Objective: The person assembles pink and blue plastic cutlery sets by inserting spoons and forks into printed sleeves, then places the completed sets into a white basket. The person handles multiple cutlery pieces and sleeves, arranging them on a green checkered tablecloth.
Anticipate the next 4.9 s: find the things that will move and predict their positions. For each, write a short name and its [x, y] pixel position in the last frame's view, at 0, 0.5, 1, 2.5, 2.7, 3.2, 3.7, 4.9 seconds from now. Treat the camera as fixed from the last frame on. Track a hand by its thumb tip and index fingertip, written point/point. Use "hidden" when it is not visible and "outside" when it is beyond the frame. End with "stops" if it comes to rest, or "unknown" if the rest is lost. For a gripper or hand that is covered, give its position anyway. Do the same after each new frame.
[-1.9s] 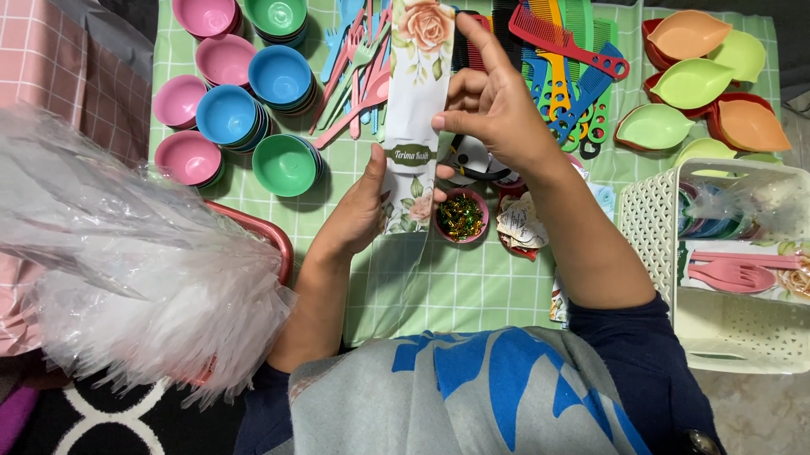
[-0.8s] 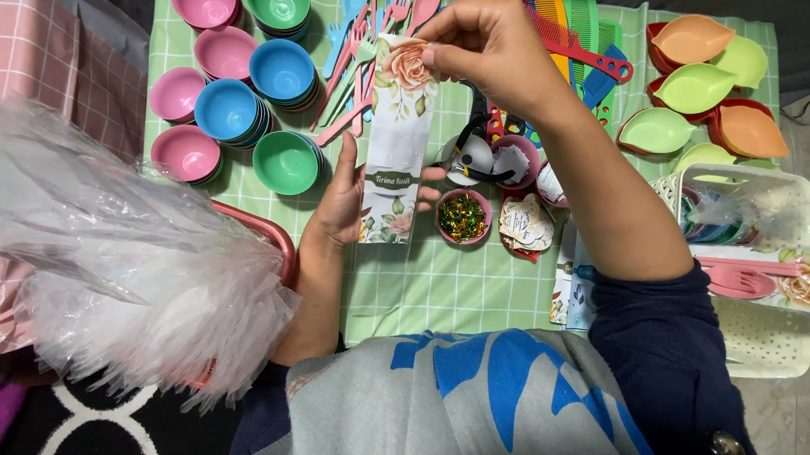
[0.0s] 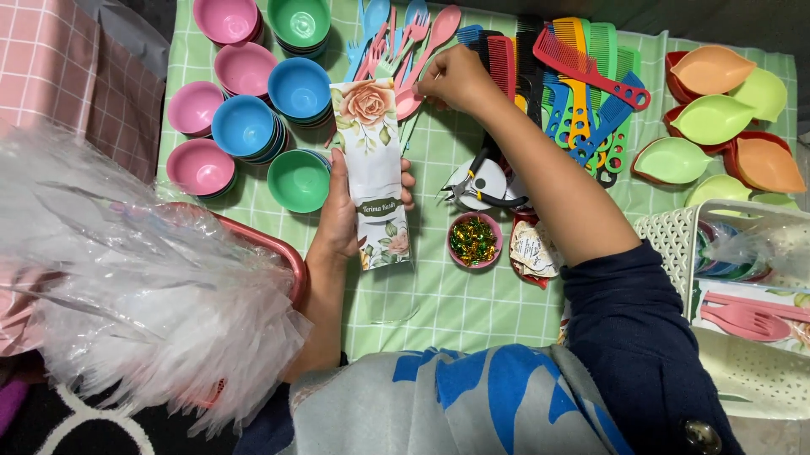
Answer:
floral printed sleeve in clear wrapper: [375, 173] [384, 178] [401, 188] [397, 187] [393, 186] [378, 179] [376, 178] [393, 184]
pink plastic spoon: [402, 105] [439, 36] [428, 108] [406, 177] [403, 184] [390, 181] [388, 174] [404, 186]
pink plastic fork: hidden hidden hidden [408, 67] [408, 67] [408, 67] hidden [408, 88]
left hand: [335, 152]/[407, 164] [346, 151]/[418, 168] [370, 160]/[437, 182] [368, 153]/[431, 176] [365, 153]/[426, 174] [347, 149]/[408, 163] [347, 145]/[406, 160] [369, 153]/[423, 169]
right hand: [416, 91]/[426, 95] [488, 27]/[477, 26] [447, 24]/[466, 43] [406, 110]/[402, 112] [405, 123]/[397, 126] [421, 40]/[415, 33] unknown

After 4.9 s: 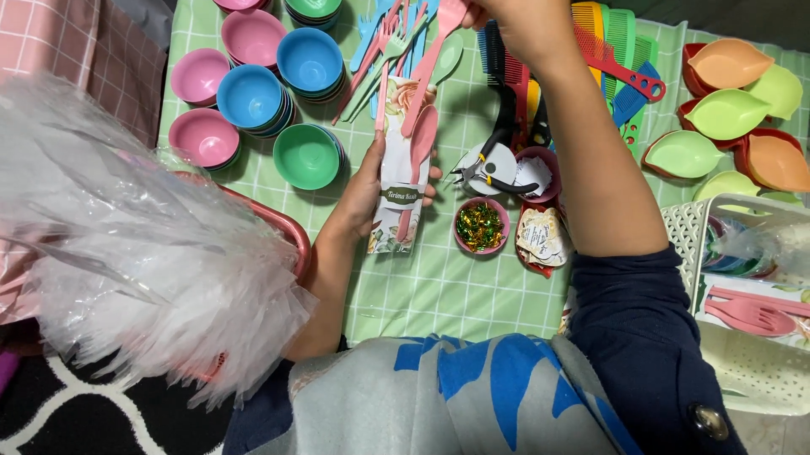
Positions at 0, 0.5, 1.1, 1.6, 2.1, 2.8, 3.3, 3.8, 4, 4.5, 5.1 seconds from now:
pink plastic spoon: [416, 168] [414, 171] [415, 177] [414, 181] [413, 181] [410, 180] [407, 182] [408, 184] stops
pink plastic fork: [429, 63] [408, 126] [408, 134] [405, 155] [418, 131] [398, 179] [397, 187] [399, 186] [398, 187] [401, 190] [399, 183]
left hand: [381, 133]/[435, 152] [380, 134]/[433, 154] [384, 134]/[440, 162] [384, 135]/[438, 162] [386, 135]/[439, 163] [381, 133]/[433, 155] [382, 132]/[429, 151] [389, 134]/[429, 156] [388, 133]/[430, 161] [400, 138]/[436, 166] [399, 127]/[434, 172]
right hand: [464, 1]/[462, 18] [423, 44]/[430, 47] [423, 58]/[431, 63] [413, 87]/[414, 95] [434, 58]/[430, 64] [402, 113]/[400, 114] [405, 126]/[403, 126] [413, 130]/[412, 135] [431, 31]/[433, 44] outside outside

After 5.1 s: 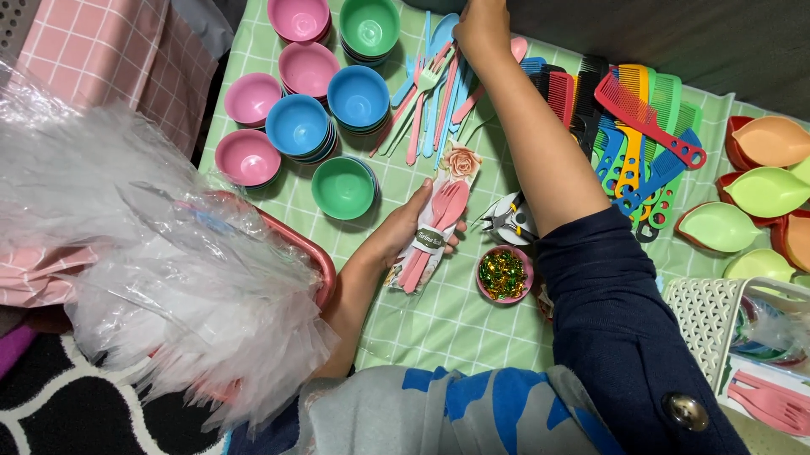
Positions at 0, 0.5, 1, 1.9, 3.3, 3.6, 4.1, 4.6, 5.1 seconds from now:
pair of pink chopsticks: [445, 99] [442, 100] [455, 86] [453, 112] [554, 105] [553, 107] [555, 112] [553, 113] [533, 117]
right hand: [461, 36]/[469, 20] [457, 36]/[468, 17] [467, 28]/[468, 30] [470, 65]/[469, 52] [558, 81]/[560, 82] [557, 84]/[558, 80] [571, 77]/[574, 82] [574, 80]/[577, 78] [588, 68]/[634, 50]

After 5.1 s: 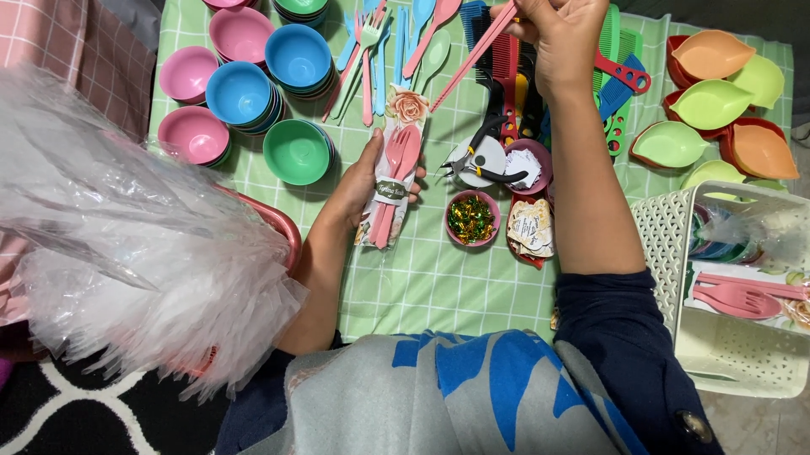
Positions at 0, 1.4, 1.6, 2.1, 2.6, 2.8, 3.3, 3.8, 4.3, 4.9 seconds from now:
floral printed sleeve in clear wrapper: [394, 168] [396, 171] [393, 170] [394, 167] [391, 166] [394, 167] [396, 163] [400, 163] [399, 205] [425, 185]
pink plastic spoon: [397, 181] [401, 183] [400, 183] [399, 181] [395, 179] [398, 178] [400, 176] [404, 178] [405, 215] [431, 190]
pink plastic fork: [389, 182] [394, 184] [391, 184] [393, 181] [389, 180] [392, 179] [395, 178] [398, 180] [397, 217] [423, 191]
pair of pink chopsticks: [476, 53] [401, 112] [396, 119] [388, 154] [384, 168] [387, 169] [387, 167] [392, 167] [390, 210] [412, 185]
left hand: [380, 131]/[420, 155] [383, 130]/[426, 155] [379, 129]/[426, 153] [375, 127]/[425, 153] [369, 123]/[423, 150] [411, 165]/[424, 152] [411, 165]/[423, 152] [415, 169]/[427, 158] [419, 162]/[430, 150] [349, 131]/[423, 113]
right hand: outside [401, 71]/[399, 46] [391, 79]/[390, 48] [388, 94]/[385, 85] [387, 109]/[385, 100] [387, 110]/[384, 102] [400, 121]/[399, 116] [415, 81]/[403, 73] [409, 121]/[399, 123] [430, 146]/[435, 144]

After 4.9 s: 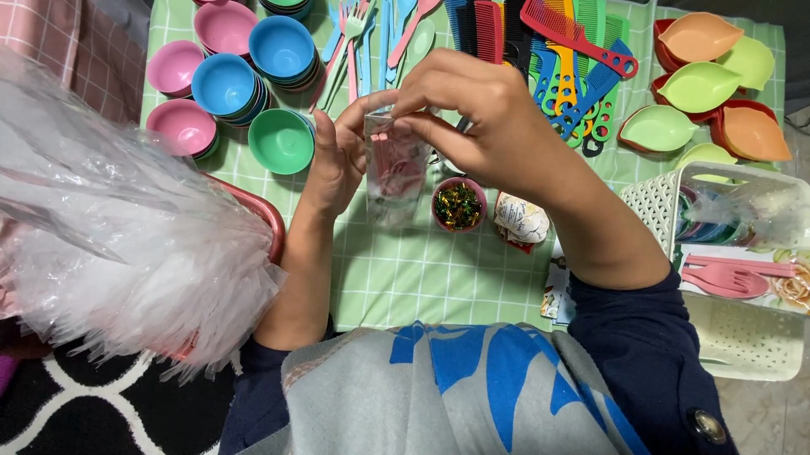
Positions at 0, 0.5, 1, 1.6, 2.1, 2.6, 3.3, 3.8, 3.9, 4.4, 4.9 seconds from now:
floral printed sleeve in clear wrapper: [396, 164] [402, 122] [355, 74] [376, 70] [375, 81] [381, 82] [403, 158] [406, 179] [408, 179] [420, 181] [414, 192]
pink plastic spoon: [402, 169] [409, 126] [369, 81] [390, 80] [389, 90] [392, 94] [408, 167] hidden hidden hidden hidden
pink plastic fork: [395, 171] [401, 127] [363, 90] [383, 90] [383, 99] [387, 100] [402, 170] hidden hidden hidden hidden
pair of pink chopsticks: [383, 164] [391, 122] [338, 77] [358, 75] [360, 85] [367, 84] [392, 154] hidden hidden hidden hidden
left hand: [319, 112]/[399, 96] [409, 151]/[406, 125] [372, 102]/[368, 94] [407, 145]/[382, 89] [402, 152]/[394, 110] [400, 143]/[391, 104] [394, 157]/[396, 130] [381, 153]/[390, 149] [379, 151]/[389, 141] [389, 167]/[391, 143] [385, 178]/[391, 183]
right hand: [394, 121]/[399, 119] [412, 68]/[419, 76] [423, 148]/[407, 110] [417, 168]/[428, 149] [426, 169]/[420, 164] [422, 174]/[416, 170] [429, 91]/[429, 90] [440, 154]/[456, 119] [441, 151]/[470, 127] [443, 151]/[448, 137] [439, 171]/[440, 189]

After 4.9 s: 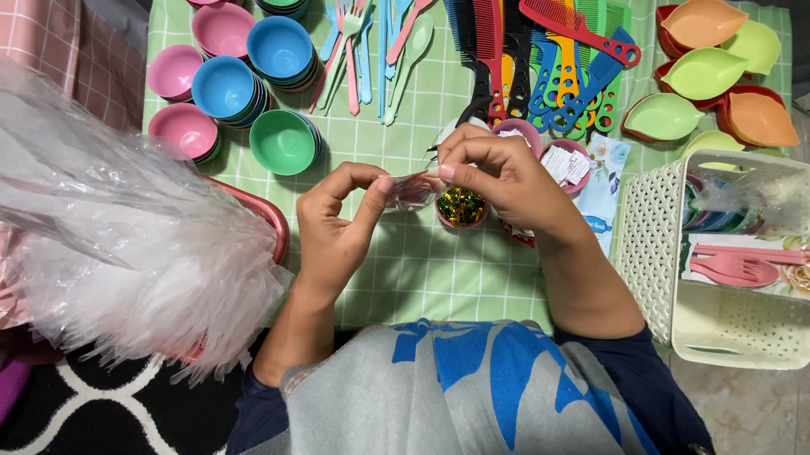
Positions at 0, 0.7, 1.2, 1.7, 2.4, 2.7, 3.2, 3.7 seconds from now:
floral printed sleeve in clear wrapper: [414, 190] [432, 164] [465, 132] [464, 134] [467, 127] [461, 125] [464, 128] [457, 128]
pink plastic spoon: hidden [428, 188] [462, 155] [463, 157] [467, 147] [465, 144] stops
pink plastic fork: hidden [420, 190] [453, 156] [454, 158] [455, 148] [450, 147] stops
pair of pink chopsticks: hidden [411, 171] [450, 138] [450, 139] [453, 129] stops
left hand: [385, 177]/[390, 182] [405, 193]/[406, 174] [414, 224]/[415, 191] [415, 216]/[418, 195] [404, 222]/[409, 199] [399, 215]/[402, 205] [391, 209]/[403, 192] [395, 212]/[393, 182]
right hand: [439, 168]/[440, 186] [489, 107]/[484, 121] [546, 74]/[541, 84] [542, 78]/[545, 83] [549, 79]/[551, 84] [545, 81]/[548, 87] [545, 83]/[547, 88] [540, 86]/[542, 90]

